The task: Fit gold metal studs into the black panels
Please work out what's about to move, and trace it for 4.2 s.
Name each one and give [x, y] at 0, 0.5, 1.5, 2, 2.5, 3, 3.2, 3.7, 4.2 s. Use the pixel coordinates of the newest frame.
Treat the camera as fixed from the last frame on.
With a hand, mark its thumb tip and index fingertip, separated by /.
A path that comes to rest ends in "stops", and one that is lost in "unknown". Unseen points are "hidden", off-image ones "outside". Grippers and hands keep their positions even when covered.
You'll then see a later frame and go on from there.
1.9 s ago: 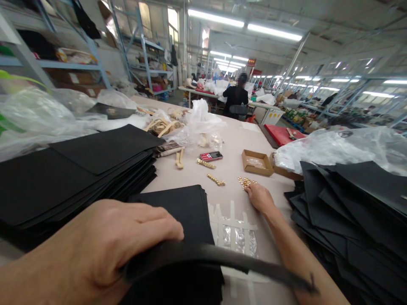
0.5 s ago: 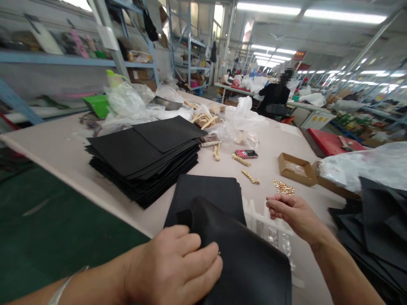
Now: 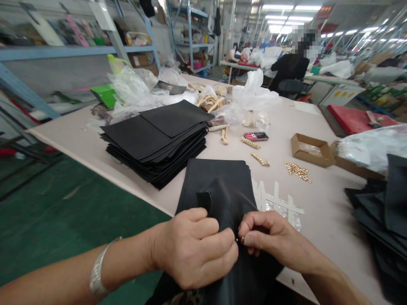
black leather panel: [230, 237] [230, 238] [273, 224] [361, 195] outside stops
strip of gold studs: [259, 159] [259, 159] [259, 159] [259, 159] [259, 159] [258, 158] [259, 159] [242, 169] [238, 213]
small gold washer: [242, 240] [238, 245] [264, 211] hidden hidden hidden hidden hidden hidden
left hand: [229, 254]/[236, 246] [228, 261]/[236, 252] [252, 224]/[259, 211] [258, 189]/[279, 173] [210, 172]/[214, 160] [219, 168]/[222, 160] [236, 166]/[237, 162] [245, 161]/[253, 168] [249, 200]/[255, 205]
right hand: [240, 238]/[240, 241] [237, 246]/[237, 248] [325, 295]/[281, 214] unknown

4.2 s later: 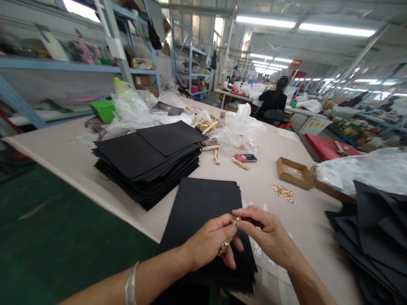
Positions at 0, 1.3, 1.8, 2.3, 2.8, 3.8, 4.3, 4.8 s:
black leather panel: [207, 220] [207, 220] [207, 220] [207, 220] [207, 220] [201, 232] [207, 240] [214, 251]
strip of gold studs: [228, 237] [230, 255] [230, 250] [214, 263] [211, 247] [203, 180] [202, 192] [182, 204]
gold metal stud: hidden hidden hidden hidden [239, 232] [222, 217] [216, 210] [211, 217]
left hand: [239, 223]/[244, 229] [237, 248]/[239, 258] [234, 246]/[238, 251] [227, 255]/[231, 256] [226, 232]/[229, 236] [203, 192]/[205, 179] [207, 207]/[202, 199] [206, 216]/[203, 203]
right hand: [240, 221]/[234, 214] [239, 248]/[231, 250] [236, 251]/[229, 245] [237, 256]/[226, 251] [242, 234]/[240, 233] [220, 211]/[215, 207] [215, 209]/[215, 211] [212, 216]/[211, 219]

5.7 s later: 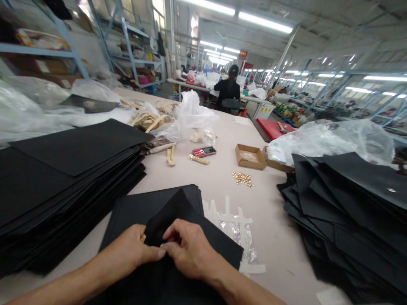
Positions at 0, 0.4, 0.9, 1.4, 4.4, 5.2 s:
black leather panel: [184, 254] [194, 256] [227, 277] outside [309, 176] [309, 176]
strip of gold studs: [143, 238] [142, 247] [119, 260] [83, 280] [181, 236] [135, 209]
gold metal stud: [163, 246] [163, 253] [164, 268] [165, 291] hidden hidden
small gold washer: hidden hidden [252, 184] [216, 224] hidden hidden
left hand: [168, 251]/[166, 247] [173, 256]/[172, 261] [164, 259]/[185, 232] outside [185, 243]/[194, 245] [143, 218]/[148, 207]
right hand: [168, 248]/[164, 240] [242, 193]/[239, 191] [251, 187]/[253, 183] [215, 223]/[214, 220] unknown

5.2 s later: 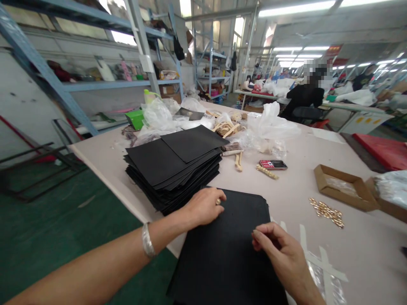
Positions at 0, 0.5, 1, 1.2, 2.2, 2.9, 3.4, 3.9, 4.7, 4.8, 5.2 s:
black leather panel: [223, 250] [223, 247] [222, 250] [223, 251] [233, 283] [233, 276] [249, 269] [258, 284] outside outside outside
strip of gold studs: [218, 202] hidden hidden hidden [196, 223] [212, 230] [224, 234] [218, 240] [203, 255] [202, 255] [200, 257]
gold metal stud: [254, 233] hidden hidden hidden [233, 244] [227, 246] hidden hidden hidden hidden hidden
left hand: [224, 212]/[227, 203] [225, 207]/[227, 192] [225, 209]/[227, 191] [225, 208]/[228, 188] [226, 243]/[219, 229] [228, 246]/[221, 241] [239, 261]/[235, 260] unknown
right hand: [255, 233]/[255, 235] [247, 238]/[243, 237] [248, 239]/[243, 238] [248, 238]/[244, 237] [236, 244]/[234, 244] [234, 249]/[235, 246] [273, 243]/[266, 235] [318, 223]/[319, 216] [318, 221]/[320, 216] [319, 222]/[321, 217] [340, 230]/[340, 232]

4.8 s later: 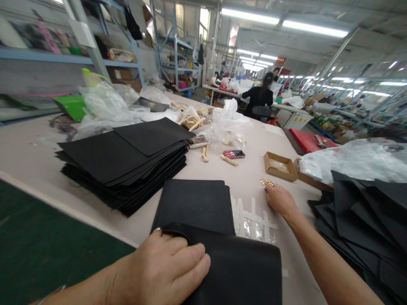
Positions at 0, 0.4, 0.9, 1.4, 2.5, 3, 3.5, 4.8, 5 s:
black leather panel: [226, 267] [222, 271] [213, 290] [205, 296] [215, 267] [279, 226] [361, 194] hidden hidden
strip of gold studs: [158, 230] [156, 233] [160, 242] [161, 246] [180, 241] [208, 225] [229, 213] hidden hidden
small gold washer: hidden [274, 196] [223, 269] [212, 284] hidden [295, 195] hidden hidden hidden
left hand: [194, 276]/[208, 262] [193, 278]/[208, 263] [200, 296]/[209, 284] outside/[208, 293] [213, 293]/[219, 287] unknown
right hand: [263, 193]/[265, 190] [274, 195]/[274, 198] [225, 275]/[224, 276] [213, 287]/[213, 288] [224, 282]/[224, 274] [329, 219]/[321, 214] [325, 219]/[326, 210] [218, 210]/[213, 209] [219, 211]/[212, 209]

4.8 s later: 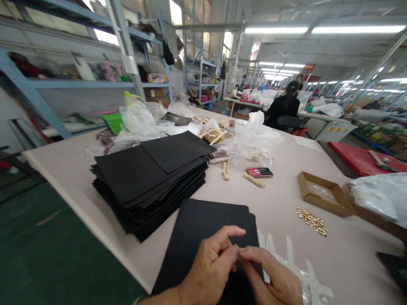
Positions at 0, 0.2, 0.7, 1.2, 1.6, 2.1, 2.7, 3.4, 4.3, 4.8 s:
black leather panel: [203, 246] [203, 246] [203, 246] [203, 246] [203, 246] [203, 246] [203, 246] [203, 246] [209, 277] outside
strip of gold studs: hidden hidden [238, 248] [232, 257] [231, 259] [231, 259] [230, 262] hidden hidden hidden
gold metal stud: hidden hidden hidden hidden hidden hidden hidden [241, 254] [241, 251] [225, 270]
left hand: [238, 246]/[244, 234] [238, 243]/[242, 232] [240, 252]/[245, 234] [239, 261]/[244, 239] [236, 264]/[244, 241] [238, 270]/[246, 247] [230, 278]/[246, 258] [233, 257]/[240, 246] [218, 217]/[217, 211] [215, 273]/[217, 259]
right hand: [248, 261]/[241, 260] [249, 263]/[240, 259] [247, 260]/[243, 247] [247, 264]/[244, 249] [248, 267]/[239, 254] [247, 272]/[237, 263] [246, 275]/[236, 269] [249, 263]/[241, 253] [243, 251]/[241, 252] [227, 268]/[225, 271]

